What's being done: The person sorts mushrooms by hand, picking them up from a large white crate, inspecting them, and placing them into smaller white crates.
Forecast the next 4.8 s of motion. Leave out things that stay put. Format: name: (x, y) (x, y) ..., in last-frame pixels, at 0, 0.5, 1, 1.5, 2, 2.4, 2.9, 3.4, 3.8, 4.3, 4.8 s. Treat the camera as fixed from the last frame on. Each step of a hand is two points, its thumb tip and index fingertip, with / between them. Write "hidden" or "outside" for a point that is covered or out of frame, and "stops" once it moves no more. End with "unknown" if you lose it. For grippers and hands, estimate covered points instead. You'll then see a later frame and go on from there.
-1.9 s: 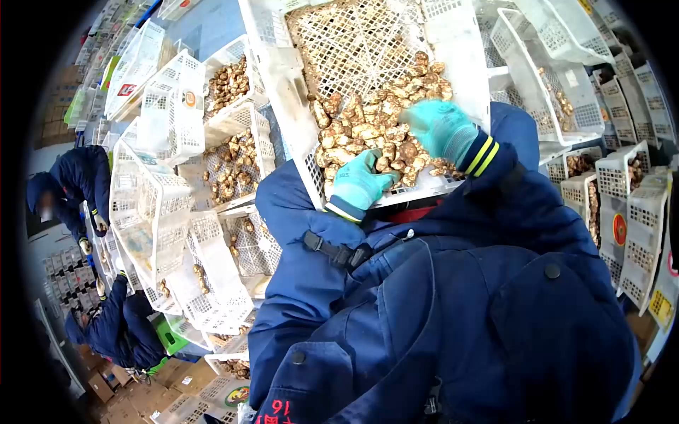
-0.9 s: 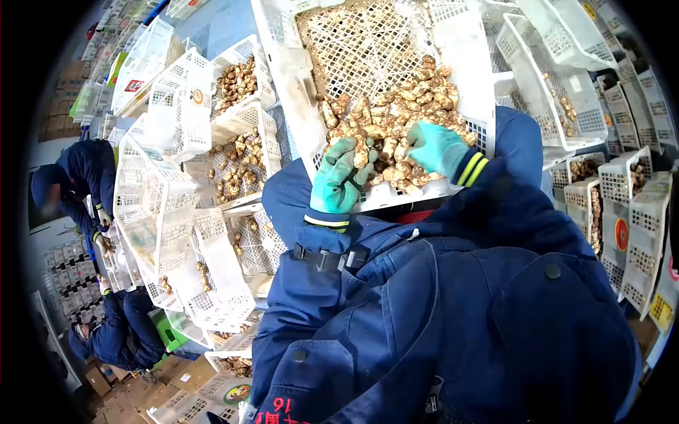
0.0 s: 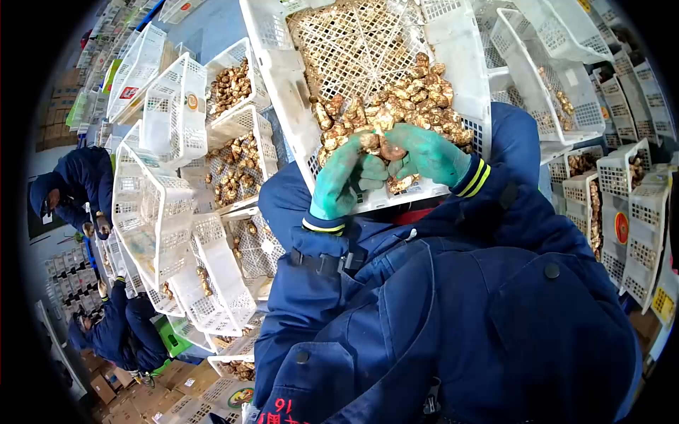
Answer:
handful of brown mushrooms: (376, 144) (377, 155) (363, 174) (207, 93) hidden hidden hidden hidden hidden hidden hidden
large thick-stemmed mushroom: hidden hidden hidden hidden hidden hidden hidden hidden (338, 158) (363, 121) (360, 141)
handful of pale-stemmed mushrooms: hidden hidden hidden hidden hidden hidden hidden (329, 109) (366, 205) (342, 189) (348, 186)
left hand: (354, 155)/(369, 140) (370, 165)/(367, 143) (353, 150)/(363, 136) (183, 113)/(223, 91) (353, 165)/(378, 172) (365, 167)/(391, 178) (365, 166)/(389, 177) (343, 157)/(374, 161) (376, 199)/(392, 205) (349, 172)/(362, 184) (352, 180)/(349, 159)
right hand: (396, 141)/(380, 133) (398, 167)/(388, 163) (356, 182)/(366, 166) (428, 139)/(422, 126) (406, 123)/(399, 111) (343, 106)/(321, 88) (341, 104)/(342, 88) (330, 108)/(323, 97) (340, 168)/(334, 141) (376, 123)/(361, 117) (383, 149)/(359, 148)

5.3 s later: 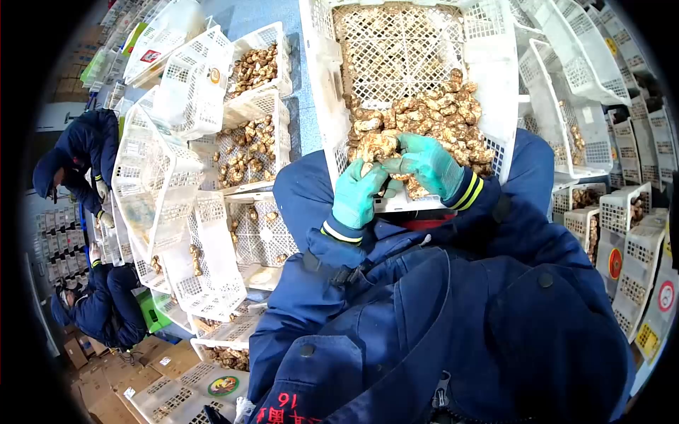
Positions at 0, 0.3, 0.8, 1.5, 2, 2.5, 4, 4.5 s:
large thick-stemmed mushroom: (379, 146) (387, 143) (522, 125) hidden hidden hidden hidden hidden
handful of pale-stemmed mushrooms: (370, 176) (374, 180) (383, 171) (361, 161) (376, 177) (391, 184) (377, 190) (378, 193)
left hand: (382, 169)/(385, 167) (384, 165)/(392, 165) (386, 165)/(397, 149) (366, 160)/(369, 138) (383, 179)/(389, 157) (398, 189)/(405, 162) (377, 161)/(393, 161) (378, 164)/(393, 162)
right hand: (391, 167)/(378, 154) (402, 156)/(387, 149) (525, 143)/(514, 123) (333, 82)/(328, 69) (440, 120)/(433, 111) (400, 122)/(381, 104) (463, 128)/(452, 121) (434, 176)/(432, 168)

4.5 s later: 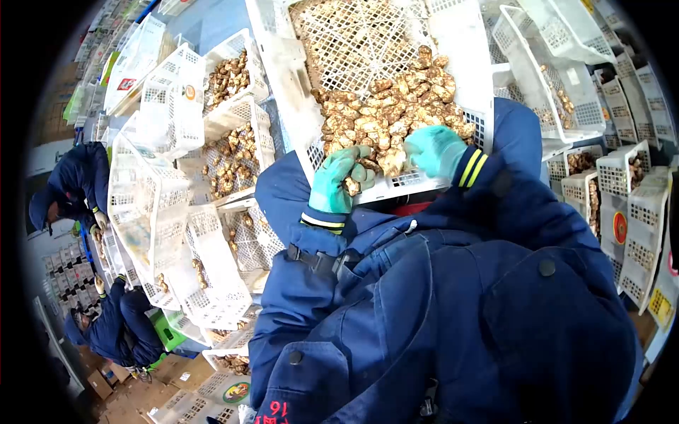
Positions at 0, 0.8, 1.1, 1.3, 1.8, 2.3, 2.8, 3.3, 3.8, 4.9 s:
handful of pale-stemmed mushrooms: (352, 184) (353, 183) (348, 166) (343, 163) (348, 175) (363, 182) (363, 182) (365, 174) (357, 180) (166, 90)
left hand: (348, 155)/(364, 151) (352, 158)/(363, 140) (335, 151)/(362, 127) (320, 149)/(344, 122) (324, 153)/(350, 137) (355, 156)/(376, 149) (352, 151)/(377, 148) (357, 146)/(364, 128) (352, 147)/(370, 154) (160, 110)/(181, 110)
right hand: (413, 159)/(410, 151) (411, 147)/(404, 137) (390, 117)/(379, 82) (422, 88)/(432, 61) (417, 93)/(417, 70) (422, 101)/(432, 87) (416, 105)/(425, 93) (358, 122)/(377, 117) (413, 62)/(411, 44) (428, 106)/(421, 90)

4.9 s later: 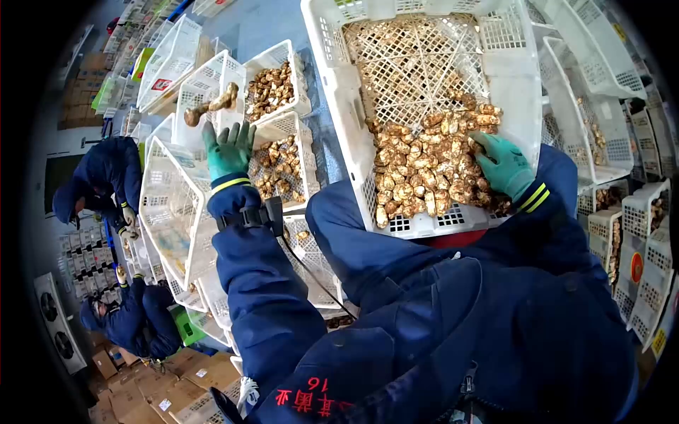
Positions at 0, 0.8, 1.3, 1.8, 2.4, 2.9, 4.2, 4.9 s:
handful of small brown mushrooms: hidden hidden (427, 219) (422, 211) (410, 218) (420, 215) (400, 198) (417, 208)
left hand: (206, 127)/(226, 126) (407, 189)/(430, 186) (428, 194)/(448, 183) (420, 187)/(443, 184) (405, 187)/(428, 193) (423, 197)/(441, 187) (379, 180)/(402, 165) (407, 188)/(425, 176)
right hand: (479, 152)/(474, 134) (474, 151)/(472, 136) (459, 159)/(457, 139) (468, 167)/(461, 158) (467, 144)/(475, 148) (437, 146)/(442, 134) (473, 191)/(457, 169) (464, 193)/(460, 178)

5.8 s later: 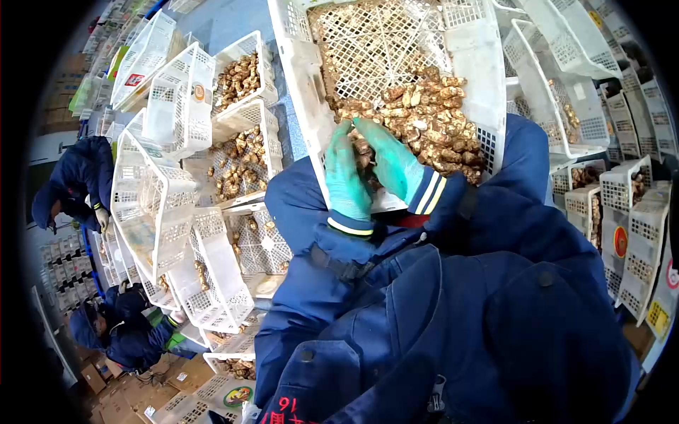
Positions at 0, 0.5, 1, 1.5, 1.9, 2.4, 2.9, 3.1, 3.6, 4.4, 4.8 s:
handful of small brown mushrooms: (363, 155) (398, 138) (590, 189) hidden hidden hidden hidden hidden hidden hidden hidden
left hand: (338, 141)/(351, 125) (407, 152)/(385, 112) (370, 140)/(367, 113) (403, 162)/(402, 143) (365, 148)/(371, 134) (346, 149)/(356, 139) (407, 187)/(395, 164) (409, 190)/(398, 160) (343, 153)/(350, 130) (391, 175)/(374, 160) (394, 169)/(377, 165)
right hand: (366, 126)/(355, 124) (401, 123)/(374, 124) (607, 181)/(587, 161) (575, 136)/(568, 116) (429, 148)/(436, 131) (436, 115)/(440, 104) (424, 165)/(421, 161) (440, 143)/(436, 137) (449, 115)/(441, 99) (432, 153)/(424, 133) (417, 143)/(423, 130)

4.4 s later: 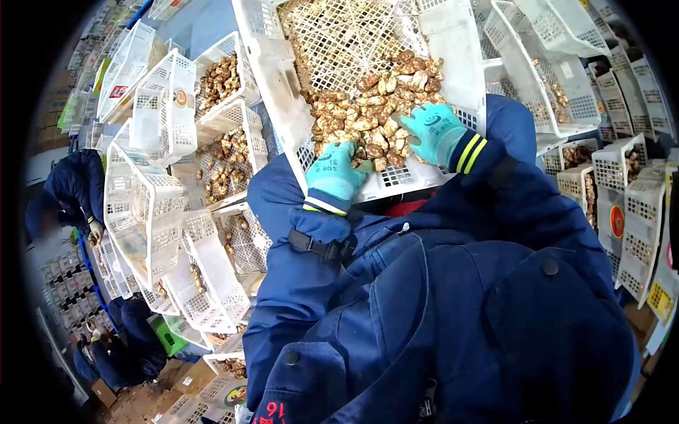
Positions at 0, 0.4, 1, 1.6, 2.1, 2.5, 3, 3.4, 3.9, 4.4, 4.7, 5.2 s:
handful of stubby mushrooms: hidden hidden (347, 157) (352, 177) (348, 181) (347, 178) (349, 174) (350, 175) (367, 142) (560, 138) (562, 203) hidden
left hand: (369, 164)/(351, 150) (373, 158)/(355, 155) (322, 131)/(364, 126) (350, 157)/(360, 152) (345, 157)/(357, 153) (339, 155)/(357, 138) (335, 147)/(359, 143) (332, 150)/(361, 146) (372, 145)/(365, 111) (320, 149)/(325, 121) (337, 150)/(340, 124) (398, 169)/(404, 160)
right hand: (411, 139)/(401, 119) (394, 130)/(400, 116) (384, 110)/(380, 97) (388, 157)/(377, 141) (392, 164)/(387, 154) (394, 159)/(393, 154) (399, 137)/(392, 127) (379, 115)/(370, 105) (374, 123)/(353, 132) (571, 105)/(549, 110) (575, 188)/(565, 182) (519, 113)/(512, 92)

